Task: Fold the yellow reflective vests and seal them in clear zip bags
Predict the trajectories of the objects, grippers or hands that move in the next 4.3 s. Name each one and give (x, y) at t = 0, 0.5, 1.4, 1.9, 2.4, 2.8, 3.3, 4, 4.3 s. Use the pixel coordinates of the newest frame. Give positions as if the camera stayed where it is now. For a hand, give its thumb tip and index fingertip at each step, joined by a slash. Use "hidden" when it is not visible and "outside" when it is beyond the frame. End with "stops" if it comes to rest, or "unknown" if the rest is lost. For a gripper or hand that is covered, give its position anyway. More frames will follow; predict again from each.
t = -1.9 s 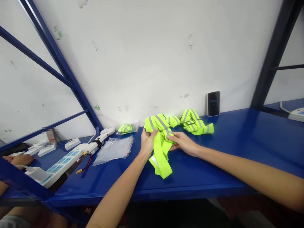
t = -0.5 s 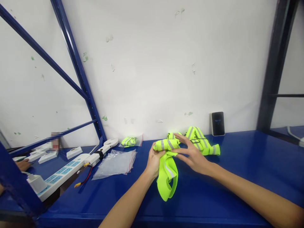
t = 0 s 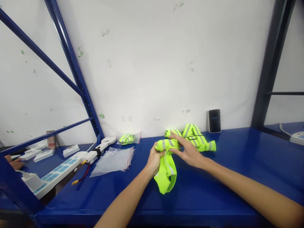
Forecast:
yellow reflective vest: (166, 161) (168, 157) (170, 154) (172, 148) (174, 144) (173, 153) (173, 155) (171, 152) (171, 153)
left hand: (169, 152)/(164, 145) (162, 150)/(161, 139) (170, 153)/(161, 137) (168, 150)/(163, 140) (176, 161)/(169, 142) (176, 166)/(172, 147) (177, 165)/(177, 150) (172, 152)/(175, 151) (169, 148)/(173, 146)
right hand: (173, 149)/(169, 134) (175, 151)/(167, 142) (173, 154)/(169, 141) (175, 149)/(172, 141) (179, 148)/(176, 137) (176, 154)/(170, 145) (174, 156)/(170, 149) (172, 154)/(172, 142) (172, 151)/(172, 145)

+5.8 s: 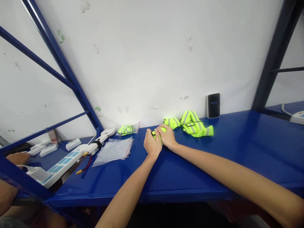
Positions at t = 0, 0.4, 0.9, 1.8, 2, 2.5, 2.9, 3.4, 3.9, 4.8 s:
yellow reflective vest: (159, 133) (167, 140) (168, 130) (178, 134) (176, 136) (175, 135) (173, 136) (172, 134) (172, 135) (169, 139)
clear zip bag: (114, 149) (117, 150) (139, 136) (157, 148) (156, 148) (157, 155) (158, 156) (162, 161) (164, 159) (161, 158)
left hand: (156, 131)/(155, 133) (131, 148)/(132, 132) (153, 141)/(151, 123) (166, 144)/(172, 141) (167, 143)/(170, 144) (169, 141)/(169, 141) (169, 140)/(170, 139) (170, 138)/(162, 134) (171, 136)/(163, 130) (170, 138)/(169, 139)
right hand: (158, 128)/(158, 129) (164, 129)/(163, 131) (168, 120)/(165, 123) (176, 125)/(176, 126) (173, 128)/(174, 130) (172, 128)/(173, 130) (170, 127)/(169, 127) (169, 126)/(168, 126) (169, 124)/(169, 126) (167, 129)/(165, 127)

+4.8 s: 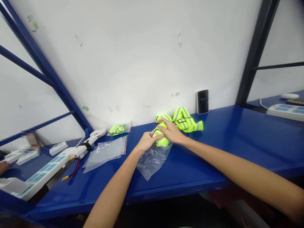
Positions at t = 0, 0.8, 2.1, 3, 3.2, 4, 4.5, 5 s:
yellow reflective vest: (161, 136) (160, 142) (149, 140) (165, 156) stops
clear zip bag: (154, 156) (154, 152) (148, 135) (165, 154) stops
left hand: (163, 136)/(161, 136) (161, 135)/(159, 133) (143, 118)/(146, 112) (155, 138)/(156, 138) (152, 137)/(153, 138) (150, 139)/(150, 140) stops
right hand: (159, 126)/(157, 125) (157, 128)/(155, 128) (153, 121)/(154, 123) (163, 138)/(164, 139) (166, 139)/(165, 139) (157, 138)/(157, 139) (155, 139)/(155, 140) (152, 139)/(153, 140)

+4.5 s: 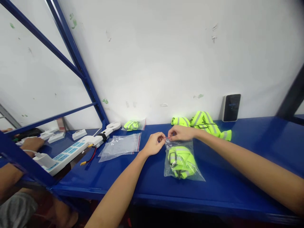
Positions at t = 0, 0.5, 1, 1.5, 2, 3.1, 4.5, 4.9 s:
yellow reflective vest: (182, 162) (180, 162) (180, 164) (179, 167) (178, 168) (154, 117) (158, 123) (158, 123)
yellow reflective vest: (181, 121) (181, 121) (181, 121) (181, 121) (181, 121) (181, 121) (181, 152) (180, 153)
clear zip bag: (182, 160) (181, 160) (180, 161) (178, 165) (179, 165) (156, 115) (160, 123) (160, 123)
left hand: (165, 139)/(166, 141) (164, 140)/(165, 142) (167, 140)/(166, 141) (168, 139)/(168, 141) (168, 144)/(165, 148) (150, 130)/(151, 136) (175, 158)/(180, 143) (175, 151)/(175, 142)
right hand: (171, 141)/(170, 142) (168, 141)/(169, 142) (178, 140)/(183, 142) (188, 145)/(202, 146) (189, 142)/(191, 146) (165, 107)/(165, 108) (185, 144)/(179, 136) (188, 154)/(179, 140)

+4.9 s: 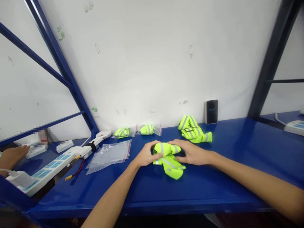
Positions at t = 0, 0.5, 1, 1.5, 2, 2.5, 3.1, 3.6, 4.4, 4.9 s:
yellow reflective vest: (168, 157) (168, 157) (174, 164) (164, 171) (169, 177) (189, 170) (187, 174) (177, 175) (180, 172) (179, 171)
left hand: (164, 156)/(164, 147) (165, 154)/(156, 129) (162, 155)/(163, 140) (155, 138)/(156, 146) (157, 139)/(160, 149) (159, 144)/(161, 137) (165, 153)/(171, 141) (161, 140)/(160, 148) (166, 144)/(167, 139) (164, 142)/(165, 141)
right hand: (176, 158)/(167, 145) (173, 143)/(170, 132) (174, 141)/(169, 140) (174, 157)/(169, 136) (174, 158)/(165, 145) (177, 132)/(173, 139) (176, 135)/(173, 136) (177, 150)/(168, 132) (172, 143)/(168, 140) (170, 142)/(169, 145)

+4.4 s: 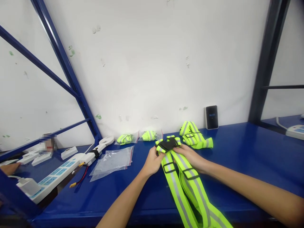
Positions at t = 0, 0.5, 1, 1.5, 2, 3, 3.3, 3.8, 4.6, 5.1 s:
yellow reflective vest: (181, 177) (180, 177) (180, 178) (177, 177) (175, 178) (172, 180) (172, 179) (171, 180) stops
left hand: (167, 150)/(168, 145) (166, 148)/(167, 147) (166, 148)/(168, 153) (165, 145)/(168, 151) (165, 146)/(165, 146) (163, 146)/(165, 145) (164, 147)/(164, 143) (163, 147)/(160, 144) (163, 148)/(161, 143) (161, 150)/(161, 147)
right hand: (173, 149)/(170, 146) (171, 148)/(170, 151) (172, 147)/(172, 149) (170, 146)/(170, 151) (168, 147)/(165, 145) (166, 149)/(163, 145) (166, 148)/(163, 145) (168, 152)/(164, 144) (165, 155)/(165, 138) (168, 143)/(164, 142)

